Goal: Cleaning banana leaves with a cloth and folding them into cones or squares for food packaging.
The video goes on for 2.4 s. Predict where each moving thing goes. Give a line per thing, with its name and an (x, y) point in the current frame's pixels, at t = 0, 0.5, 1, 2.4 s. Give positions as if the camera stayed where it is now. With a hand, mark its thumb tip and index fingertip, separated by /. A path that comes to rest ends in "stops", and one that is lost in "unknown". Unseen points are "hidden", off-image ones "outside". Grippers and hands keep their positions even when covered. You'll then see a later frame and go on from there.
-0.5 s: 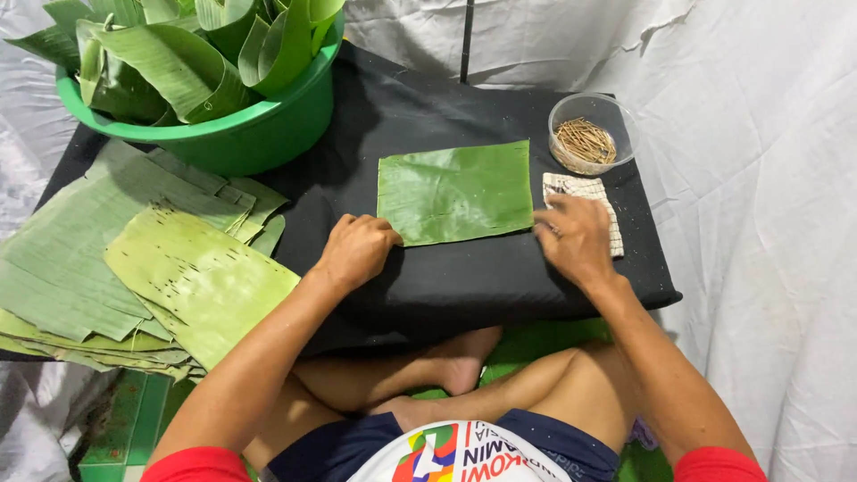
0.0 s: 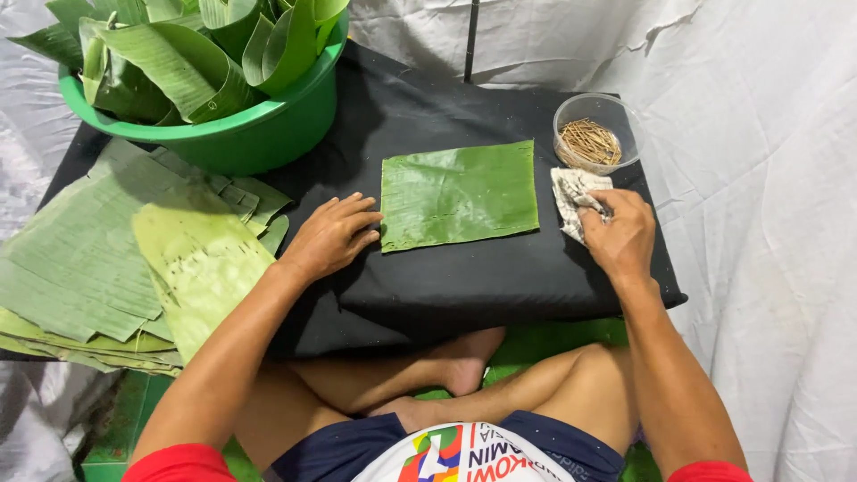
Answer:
white checked cloth: (578, 201) (436, 208) (522, 202) (442, 179)
left hand: (377, 234)/(380, 216) (407, 232)/(403, 197) (406, 251)/(399, 202) (405, 253)/(395, 200)
right hand: (586, 214)/(589, 200) (426, 233)/(427, 203) (511, 216)/(515, 199) (440, 192)/(436, 176)

